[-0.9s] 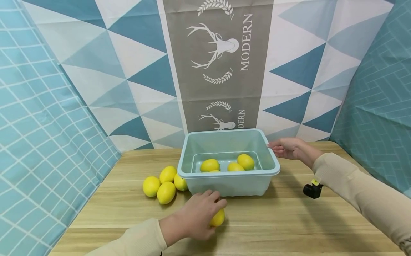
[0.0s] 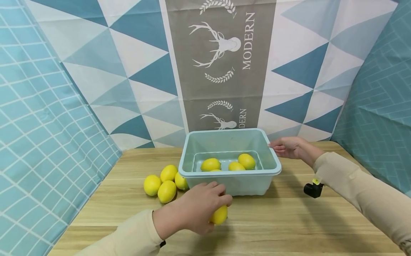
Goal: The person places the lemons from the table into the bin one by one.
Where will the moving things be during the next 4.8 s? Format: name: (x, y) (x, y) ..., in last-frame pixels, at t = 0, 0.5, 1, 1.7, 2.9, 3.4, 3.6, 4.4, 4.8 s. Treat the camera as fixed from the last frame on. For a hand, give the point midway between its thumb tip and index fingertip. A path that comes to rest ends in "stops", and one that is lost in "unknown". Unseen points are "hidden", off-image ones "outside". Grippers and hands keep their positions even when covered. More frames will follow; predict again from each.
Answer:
yellow lemon: (218, 213) (219, 206) (218, 188) (218, 169) (219, 140) (222, 139) (222, 138) (231, 171) hidden
left hand: (217, 219) (217, 212) (216, 194) (216, 175) (218, 144) (221, 142) (221, 141) (208, 139) (191, 144)

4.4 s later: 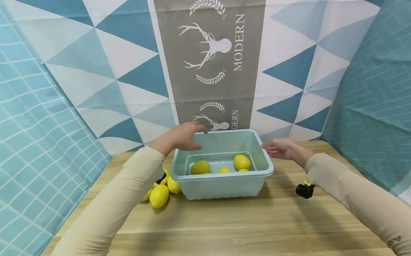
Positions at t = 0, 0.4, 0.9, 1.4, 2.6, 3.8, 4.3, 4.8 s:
left hand: (200, 141) (182, 147) (165, 154) (160, 169) (160, 191) (163, 201) (160, 201) (163, 207)

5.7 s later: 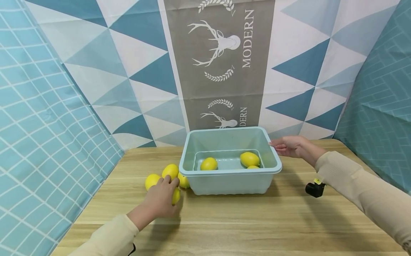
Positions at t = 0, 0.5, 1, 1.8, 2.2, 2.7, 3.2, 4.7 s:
yellow lemon: (171, 196) (171, 191) (168, 187) (167, 186) (168, 181) (172, 174) (177, 167) (203, 140)
left hand: (171, 198) (171, 194) (167, 190) (165, 190) (166, 186) (169, 180) (174, 172) (201, 146)

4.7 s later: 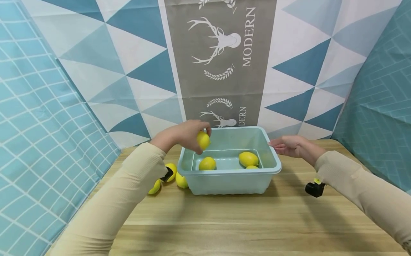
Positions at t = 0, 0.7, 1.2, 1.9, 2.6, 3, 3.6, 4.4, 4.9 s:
yellow lemon: (202, 140) (213, 135) (218, 138) (229, 161) stops
left hand: (200, 145) (211, 138) (216, 141) (196, 133) (169, 146) (159, 160) (149, 172) (149, 182) (150, 182)

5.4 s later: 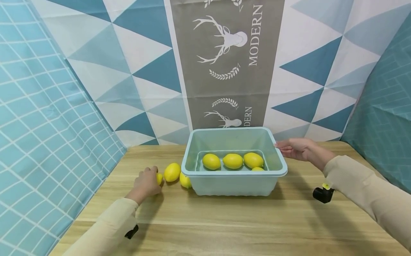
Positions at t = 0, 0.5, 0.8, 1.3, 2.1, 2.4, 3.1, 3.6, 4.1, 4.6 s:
yellow lemon: (155, 179) (156, 179) (157, 177) (157, 173) (157, 166) (157, 163) (160, 153) (166, 150) (172, 145) (181, 142)
left hand: (153, 181) (155, 180) (156, 178) (156, 173) (154, 167) (154, 163) (157, 154) (162, 151) (168, 146) (178, 141)

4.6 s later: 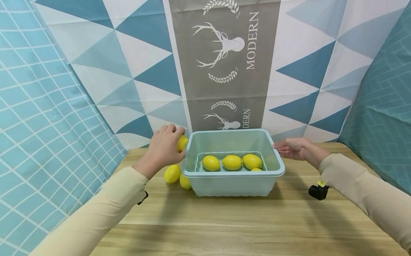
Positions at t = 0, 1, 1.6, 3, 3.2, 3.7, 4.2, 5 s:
yellow lemon: (180, 143) (199, 130) (209, 125) (223, 169) stops
left hand: (178, 143) (196, 130) (206, 125) (198, 124) (185, 129) (171, 146) (172, 161) (172, 171)

